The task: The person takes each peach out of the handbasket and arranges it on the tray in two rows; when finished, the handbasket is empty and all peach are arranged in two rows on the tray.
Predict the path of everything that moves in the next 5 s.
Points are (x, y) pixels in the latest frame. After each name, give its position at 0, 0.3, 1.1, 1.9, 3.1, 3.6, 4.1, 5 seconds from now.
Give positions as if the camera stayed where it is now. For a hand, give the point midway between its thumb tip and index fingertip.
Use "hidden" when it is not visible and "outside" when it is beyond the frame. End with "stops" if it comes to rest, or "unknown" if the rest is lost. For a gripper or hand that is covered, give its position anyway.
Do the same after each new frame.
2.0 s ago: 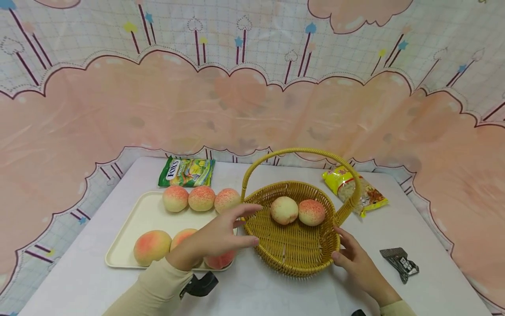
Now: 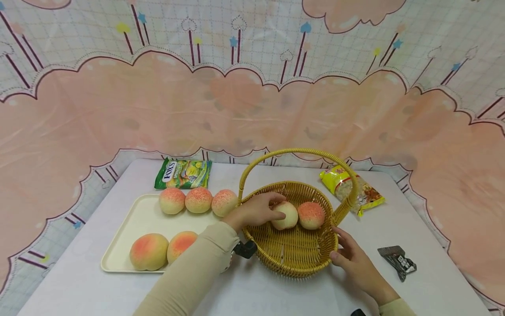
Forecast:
pink and cream peach: (284, 216) (285, 217) (286, 222) (288, 224) (281, 216) (263, 217) (233, 210) (172, 196)
left hand: (280, 207) (281, 211) (280, 216) (284, 220) (277, 213) (260, 211) (228, 204) (166, 189)

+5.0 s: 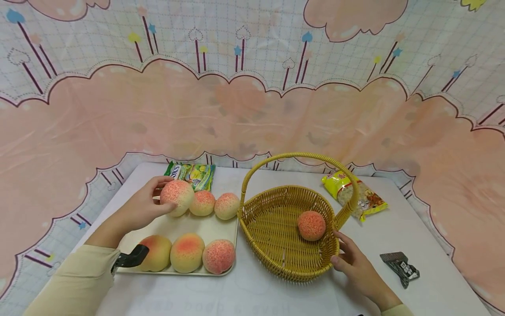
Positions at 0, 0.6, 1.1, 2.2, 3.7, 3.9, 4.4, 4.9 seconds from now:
pink and cream peach: (177, 197) (157, 196) (147, 196) (149, 203) stops
left hand: (170, 191) (151, 189) (141, 190) (143, 198) (154, 189) (165, 195) (194, 203) (239, 216)

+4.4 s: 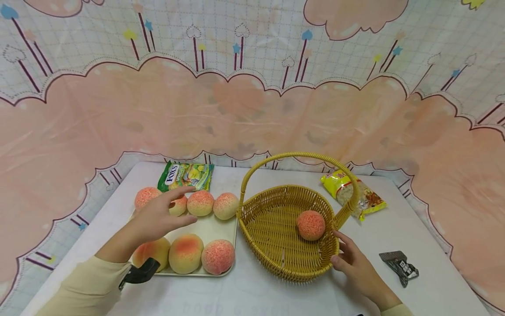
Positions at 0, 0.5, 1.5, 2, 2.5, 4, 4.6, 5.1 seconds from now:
pink speckled peach: (311, 226) (311, 226) (311, 226) (311, 226) (312, 225) (299, 224) (300, 228) (284, 232)
left hand: (192, 203) (238, 216) (300, 211) (308, 210) (313, 218) (303, 220) (303, 226) (287, 229)

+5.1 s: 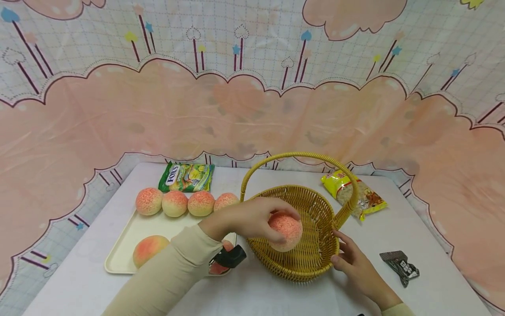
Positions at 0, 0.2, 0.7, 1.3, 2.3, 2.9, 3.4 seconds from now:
pink speckled peach: (284, 232) (274, 230) (241, 217) (194, 203) (129, 225) (120, 241) (118, 252)
left hand: (287, 229) (277, 227) (240, 215) (192, 200) (128, 220) (118, 235) (116, 245)

